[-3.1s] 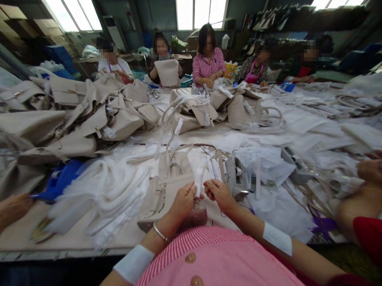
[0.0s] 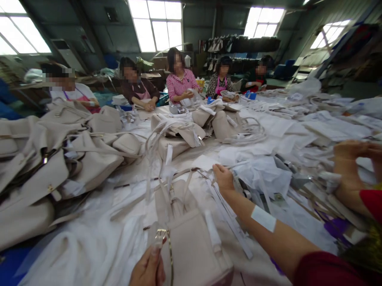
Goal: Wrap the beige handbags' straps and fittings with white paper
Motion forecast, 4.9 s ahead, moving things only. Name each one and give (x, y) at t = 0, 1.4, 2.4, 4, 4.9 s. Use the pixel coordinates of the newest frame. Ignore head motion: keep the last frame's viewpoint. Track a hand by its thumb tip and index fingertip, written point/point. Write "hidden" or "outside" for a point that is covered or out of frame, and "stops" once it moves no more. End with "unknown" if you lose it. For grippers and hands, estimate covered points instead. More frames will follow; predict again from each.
beige handbag with pink base: (188, 246) (178, 283) (187, 282) (197, 271) outside
small white paper sheet: (206, 163) (162, 273) (158, 264) (175, 257) (183, 266)
left hand: (160, 246)/(167, 246) (147, 256)/(132, 235) (152, 259)/(160, 260) (178, 265)/(177, 263) (180, 275)/(177, 262)
right hand: (211, 169)/(212, 169) (148, 263)/(155, 261) (166, 271)/(150, 248) (271, 216)/(269, 217) (184, 270)/(189, 282)

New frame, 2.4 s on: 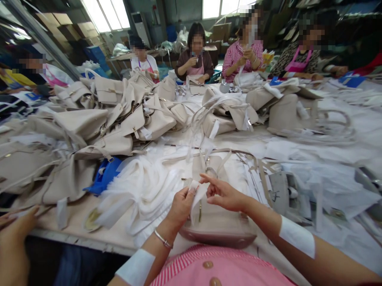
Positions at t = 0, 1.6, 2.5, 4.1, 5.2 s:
beige handbag with pink base: (218, 214) (226, 215) (218, 220) (212, 187) (218, 226)
small white paper sheet: (198, 195) (211, 197) (217, 205) (216, 200) (207, 207)
left hand: (196, 190)/(199, 195) (213, 202)/(210, 203) (212, 209)/(211, 202) (211, 204)/(219, 202) (206, 205)/(213, 205)
right hand: (207, 199)/(197, 181) (318, 216)/(314, 217) (219, 206)/(221, 215) (216, 207)/(214, 199) (219, 204)/(214, 207)

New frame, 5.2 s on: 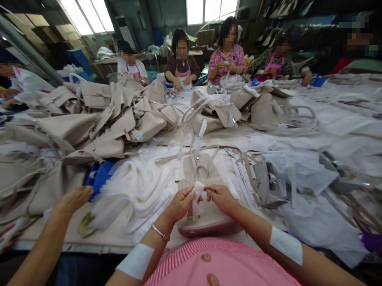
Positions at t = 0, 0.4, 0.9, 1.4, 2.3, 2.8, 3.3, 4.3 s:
beige handbag with pink base: (207, 210) (206, 211) (205, 210) (205, 212) (212, 203) (211, 200) (211, 197) (201, 198)
small white paper sheet: (198, 195) (200, 189) (198, 197) (201, 196) (196, 191) (196, 187) (196, 184) (202, 188)
left hand: (196, 192)/(202, 193) (198, 192)/(202, 184) (195, 205)/(200, 211) (198, 207)/(201, 214) (193, 201)/(193, 203) unknown
right hand: (208, 191)/(203, 195) (201, 190)/(200, 197) (202, 188)/(203, 192) (198, 203)/(198, 204) (235, 184)/(233, 177) (284, 189)/(284, 192) (279, 207)/(284, 213) (197, 198)/(197, 204)

